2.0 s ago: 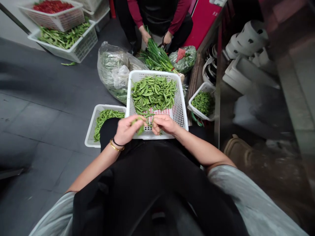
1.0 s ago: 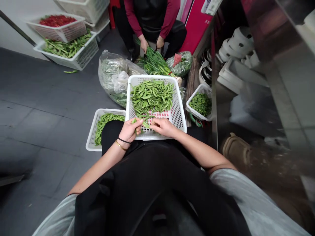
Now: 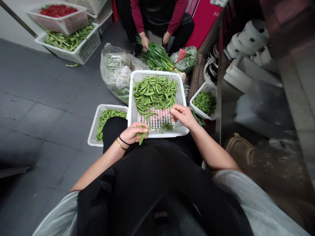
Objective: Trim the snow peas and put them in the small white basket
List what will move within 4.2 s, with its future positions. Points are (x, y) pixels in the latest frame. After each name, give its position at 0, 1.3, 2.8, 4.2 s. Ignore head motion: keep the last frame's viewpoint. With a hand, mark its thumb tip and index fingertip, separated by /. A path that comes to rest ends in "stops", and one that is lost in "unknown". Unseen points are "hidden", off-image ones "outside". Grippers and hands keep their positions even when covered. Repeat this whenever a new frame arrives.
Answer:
handful of snow peas: (142, 132) (139, 124) (138, 121) (140, 128)
left hand: (149, 130)/(151, 132) (146, 128)/(143, 130) (145, 119)/(144, 118) (147, 127)/(147, 126)
right hand: (167, 112)/(168, 116) (145, 124)/(146, 125) (147, 114)/(152, 115) (159, 117)/(160, 120)

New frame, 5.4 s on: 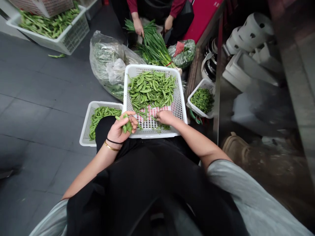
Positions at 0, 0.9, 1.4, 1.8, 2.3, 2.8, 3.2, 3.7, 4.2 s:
handful of snow peas: (126, 124) (136, 128) (137, 134) (138, 134) (120, 125) (134, 126) (137, 131) (137, 136) (127, 125)
left hand: (130, 119)/(133, 117) (146, 131)/(144, 130) (143, 135)/(146, 136) (147, 136)/(147, 133) (125, 120)/(126, 116) (144, 124)/(140, 123) (147, 127)/(144, 128) (146, 133)/(147, 135) (136, 122)/(136, 123)
right hand: (160, 121)/(160, 118) (150, 142)/(155, 144) (160, 123)/(159, 117) (150, 127)/(153, 133) (141, 126)/(144, 124) (142, 125)/(146, 123) (148, 137)/(149, 137) (159, 124)/(158, 121) (156, 123)/(156, 128)

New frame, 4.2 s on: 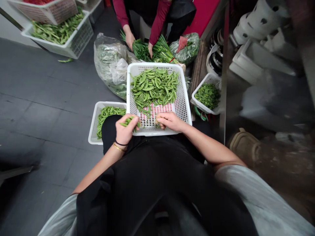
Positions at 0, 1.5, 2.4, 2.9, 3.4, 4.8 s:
handful of snow peas: (129, 123) (139, 128) (139, 131) (123, 118) (130, 120) (135, 124)
left hand: (138, 119)/(138, 120) (147, 122)/(143, 124) (148, 137)/(148, 131) (127, 109)/(128, 113) (141, 117)/(140, 117) (146, 123)/(144, 122)
right hand: (158, 120)/(158, 125) (154, 118)/(155, 119) (154, 133)/(158, 134) (162, 121)/(162, 119) (149, 116)/(153, 117) (151, 115)/(155, 122)

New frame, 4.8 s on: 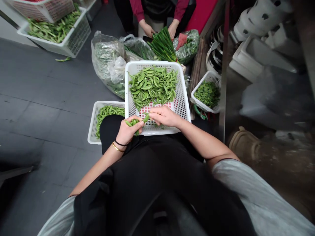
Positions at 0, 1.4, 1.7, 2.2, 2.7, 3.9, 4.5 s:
handful of snow peas: (133, 123) (139, 124) (140, 131) (126, 118) (139, 125) (137, 123) (140, 132)
left hand: (144, 122)/(142, 121) (149, 124)/(147, 122) (148, 127)/(147, 129) (137, 112)/(134, 113) (147, 122)/(144, 123) (145, 119)/(143, 119) (148, 131)/(150, 130)
right hand: (149, 115)/(153, 121) (150, 121)/(148, 118) (148, 126)/(150, 126) (162, 113)/(162, 115) (149, 116)/(154, 122) (148, 125)/(151, 128) (159, 123)/(157, 117)

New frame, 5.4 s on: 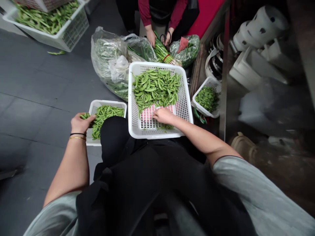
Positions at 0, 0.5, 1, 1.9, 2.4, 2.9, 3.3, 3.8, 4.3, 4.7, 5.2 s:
small handful of snow peas: hidden (145, 112) (147, 115) (151, 132) (150, 128) (148, 126) (157, 139) (137, 117) (144, 123) (149, 132) (139, 123)
curved snow pea pod: hidden hidden hidden (154, 118) (154, 118) (154, 118) (154, 118) (150, 115) (152, 130) (154, 141) (150, 124)
left hand: (96, 115)/(90, 115) (108, 116)/(109, 114) (151, 115)/(150, 113) (154, 127)/(154, 127) (151, 125)/(150, 127) (153, 128)/(149, 127) (162, 141)/(159, 140) (139, 116)/(138, 117) (153, 123)/(151, 123) (158, 131)/(154, 134) (147, 121)/(144, 122)
right hand: (155, 116)/(157, 116) (148, 115)/(151, 118) (153, 114)/(152, 107) (159, 120)/(159, 120) (161, 124)/(162, 126) (156, 125)/(160, 128) (157, 130)/(161, 136) (157, 119)/(160, 117) (155, 129)/(158, 130) (155, 123)/(156, 125) (165, 120)/(165, 117)

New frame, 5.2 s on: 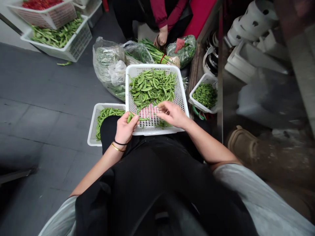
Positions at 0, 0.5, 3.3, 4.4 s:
small handful of snow peas: (131, 119) (140, 131) (137, 108) (142, 117)
slender snow pea pod: hidden hidden (158, 106) (149, 116)
left hand: (138, 116)/(137, 118) (149, 130)/(148, 132) (148, 107)/(147, 106) (149, 115)/(145, 116)
right hand: (157, 115)/(157, 112) (148, 123)/(150, 129) (164, 111)/(163, 114) (160, 112)/(159, 115)

